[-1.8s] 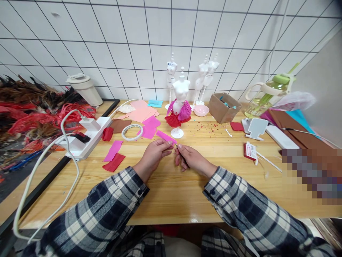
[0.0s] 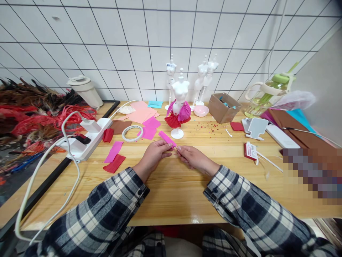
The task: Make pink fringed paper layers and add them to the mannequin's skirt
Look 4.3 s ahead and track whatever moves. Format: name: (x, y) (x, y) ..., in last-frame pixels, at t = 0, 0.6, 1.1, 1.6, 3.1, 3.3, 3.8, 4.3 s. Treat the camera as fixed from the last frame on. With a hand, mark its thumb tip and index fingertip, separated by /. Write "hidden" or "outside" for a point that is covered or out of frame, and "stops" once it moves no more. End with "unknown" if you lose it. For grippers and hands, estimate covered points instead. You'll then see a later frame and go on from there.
black thread snips: (180, 154) (180, 154) (179, 155) (180, 155) (180, 161) (180, 162) (181, 153) (182, 154)

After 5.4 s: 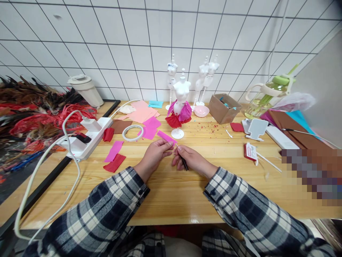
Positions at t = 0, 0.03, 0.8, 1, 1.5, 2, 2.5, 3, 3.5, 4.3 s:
black thread snips: (183, 161) (183, 161) (182, 160) (182, 160) (180, 155) stops

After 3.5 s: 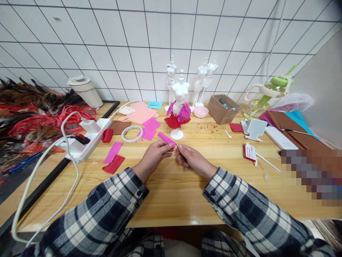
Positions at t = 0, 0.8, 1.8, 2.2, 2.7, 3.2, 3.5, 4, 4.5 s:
black thread snips: (181, 155) (180, 156) (180, 154) (179, 154) (181, 154) (181, 154) (181, 154) (183, 146) (187, 145)
right hand: (177, 145)/(178, 154) (176, 146)/(177, 155) (176, 147)/(180, 158) (176, 147)/(182, 158) (177, 144)/(179, 155) (176, 145)/(179, 155) (177, 145)/(179, 155) (181, 144)/(185, 153) (178, 148)/(181, 152)

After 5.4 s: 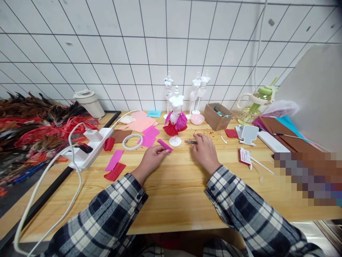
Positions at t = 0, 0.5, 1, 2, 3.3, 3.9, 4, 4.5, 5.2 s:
pink crepe paper piece: (165, 145) (176, 154) (178, 153) (173, 154) (173, 150) (174, 149) (174, 152) (178, 163) (175, 154)
left hand: (172, 151)/(172, 151) (176, 160)/(177, 155) (173, 154)/(176, 156) (171, 150)/(170, 150) (170, 150)/(170, 149) (166, 148)/(165, 145) (162, 146)/(162, 142) (171, 167)/(174, 166) (174, 168)/(174, 168)
right hand: (193, 144)/(192, 136) (176, 154)/(177, 156) (177, 153)/(175, 156) (176, 155)/(174, 155) (181, 150)/(180, 148) (181, 148)/(182, 148) (182, 150)/(181, 150) (184, 153)/(180, 147) (178, 163)/(175, 162)

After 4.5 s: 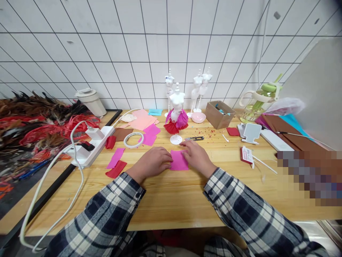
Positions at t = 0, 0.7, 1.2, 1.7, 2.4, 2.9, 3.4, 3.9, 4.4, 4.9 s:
pink crepe paper piece: (178, 161) (175, 152) (178, 152) (176, 153) (178, 152) (177, 153) (176, 153) (175, 156) stops
left hand: (171, 165)/(174, 163) (174, 166)/(175, 166) (169, 152)/(172, 146) (159, 146)/(161, 144) (175, 161)/(175, 162) stops
right hand: (185, 151)/(181, 145) (179, 161)/(176, 160) (181, 158)/(180, 158) (180, 161)/(179, 162) (180, 161)/(178, 162) (180, 159)/(181, 162) stops

